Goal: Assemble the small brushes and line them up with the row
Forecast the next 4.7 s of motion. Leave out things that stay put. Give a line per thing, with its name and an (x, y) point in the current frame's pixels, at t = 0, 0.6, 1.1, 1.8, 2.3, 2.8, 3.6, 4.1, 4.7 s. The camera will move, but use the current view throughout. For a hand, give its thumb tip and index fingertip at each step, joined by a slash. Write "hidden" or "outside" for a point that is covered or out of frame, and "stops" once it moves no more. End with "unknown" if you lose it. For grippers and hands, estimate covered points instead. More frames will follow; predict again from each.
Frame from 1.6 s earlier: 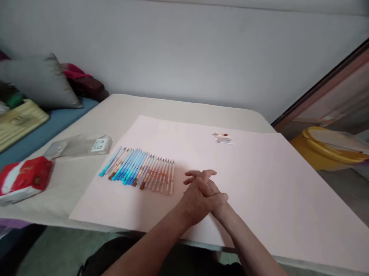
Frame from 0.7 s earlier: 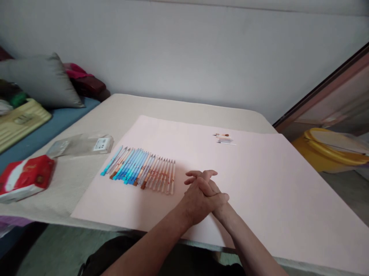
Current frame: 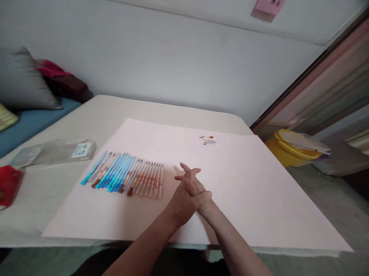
white refill with dark tip: (210, 145) (210, 145) hidden hidden (187, 170) (180, 181) (186, 183) (180, 184) (180, 183)
translucent gray front barrel: (210, 143) (210, 143) hidden hidden (190, 172) (182, 186) (189, 189) (182, 189) (181, 187)
left hand: (209, 193)/(199, 170) (205, 198)/(204, 190) (201, 196)/(202, 190) (201, 197)/(201, 194) (193, 206)/(192, 199) (188, 210)/(187, 205) (190, 196)/(190, 202) (185, 197)/(181, 192) (186, 191)/(183, 187)
right hand: (185, 180)/(183, 164) (206, 158)/(204, 156) (210, 145)/(209, 142) (208, 146)/(211, 148) (194, 173)/(195, 174) (190, 191)/(190, 186) (195, 192)/(191, 190) (187, 194)/(186, 189) (188, 193)/(184, 188)

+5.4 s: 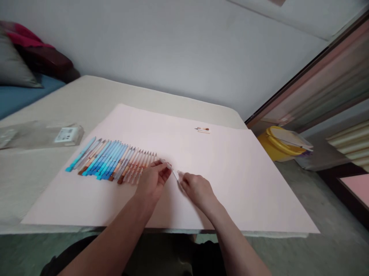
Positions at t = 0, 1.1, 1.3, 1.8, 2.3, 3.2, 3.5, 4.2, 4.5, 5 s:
white refill with dark tip: (176, 179) (177, 172) (176, 171) (176, 170) (179, 172) (178, 171) (178, 172) (176, 170) (170, 164) (168, 164)
translucent gray front barrel: (166, 163) (159, 158) (160, 158) (160, 157) (165, 160) (169, 162) (169, 162) (165, 162) (155, 156) (153, 156)
left hand: (168, 164)/(164, 161) (159, 156)/(156, 154) (162, 157)/(158, 155) (163, 156)/(160, 156) (168, 159)/(165, 158) (175, 163)/(170, 161) (177, 164)/(171, 163) (172, 161)/(168, 162) (159, 155)/(157, 156) (158, 154)/(155, 155)
right hand: (183, 180)/(183, 181) (189, 180)/(186, 181) (188, 180)/(184, 179) (189, 179)/(185, 178) (188, 179)/(184, 177) (186, 178)/(183, 177) (184, 178)/(181, 176) (187, 171)/(187, 174) (192, 175)/(192, 175) (188, 178)/(187, 177)

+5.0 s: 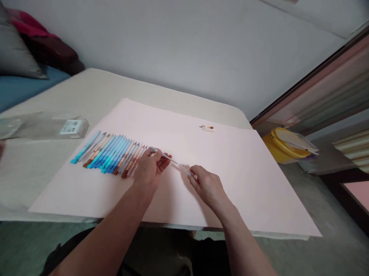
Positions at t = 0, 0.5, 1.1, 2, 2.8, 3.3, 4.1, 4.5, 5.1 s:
translucent gray front barrel: (157, 152) (158, 152) (167, 156) stops
left hand: (163, 151)/(159, 151) (164, 150)/(161, 151) (172, 155)/(170, 155) (174, 155)/(171, 155) (173, 154)/(171, 152) (169, 152)/(167, 148) (169, 155)/(164, 149) stops
right hand: (192, 175)/(191, 174) (192, 175)/(190, 175) (189, 174)/(187, 176) (188, 174)/(184, 176) (186, 172)/(181, 171) (185, 173)/(181, 173) stops

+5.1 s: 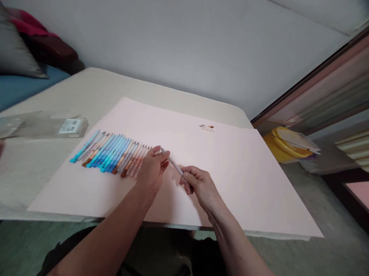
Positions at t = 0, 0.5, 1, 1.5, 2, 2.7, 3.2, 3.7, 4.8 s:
clear rear barrel: (181, 173) (181, 173) (181, 173) (181, 174) (182, 170) (182, 177) hidden hidden (160, 175)
left hand: (169, 152)/(162, 147) (170, 154)/(162, 149) (171, 153)/(164, 150) (170, 155)/(163, 146) (164, 152)/(159, 149) (172, 154)/(163, 145) (181, 164)/(181, 154) (204, 195)/(212, 192) (209, 199)/(210, 201)
right hand: (184, 173)/(180, 174) (184, 172)/(181, 174) (184, 173)/(180, 174) (184, 173)/(180, 173) (189, 180)/(184, 167) (186, 179)/(185, 173) (178, 176)/(178, 176) unknown

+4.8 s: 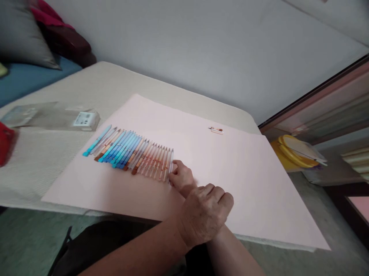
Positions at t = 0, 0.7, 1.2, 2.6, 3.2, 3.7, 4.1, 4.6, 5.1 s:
white refill with dark tip: (214, 130) (214, 130) (214, 130) (214, 130) (201, 143) (193, 162) (194, 164) (194, 164) (209, 179)
peach barrel: (217, 133) (217, 133) (217, 133) (215, 132) (203, 146) (195, 168) (200, 176) stops
left hand: (225, 203)/(226, 205) (224, 202)/(225, 205) (220, 196)/(229, 196) (215, 177)/(220, 180) (204, 172)/(200, 170) (195, 173)/(191, 170) (199, 176)/(194, 173) (196, 178)/(192, 173) (199, 179)/(193, 170)
right hand: (172, 176)/(170, 163) (172, 176)/(169, 165) (182, 167)/(181, 161) (222, 134)/(222, 130) (209, 148)/(206, 149) (198, 171)/(199, 171) (205, 172)/(203, 173) (204, 171)/(203, 171) (225, 189)/(224, 191)

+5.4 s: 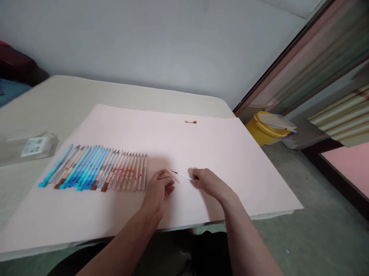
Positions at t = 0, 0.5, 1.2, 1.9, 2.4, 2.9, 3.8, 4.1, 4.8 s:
white refill with dark tip: (183, 176) (180, 174) (175, 170) (173, 170) (174, 169) (179, 158) (181, 164) (178, 164) (170, 169)
left hand: (172, 178)/(167, 169) (171, 176)/(165, 168) (172, 175)/(167, 169) (163, 162)/(163, 159) (162, 161)/(163, 160) (165, 165)/(166, 166) (165, 167)/(167, 167) (164, 164)/(166, 163) (161, 160)/(155, 151)
right hand: (198, 182)/(198, 183) (194, 181)/(195, 182) (187, 177)/(184, 179) (186, 178)/(184, 181) (187, 177)/(186, 180) (197, 162)/(191, 162) (199, 163)/(193, 163) (195, 166)/(189, 166) (179, 175)/(178, 179)

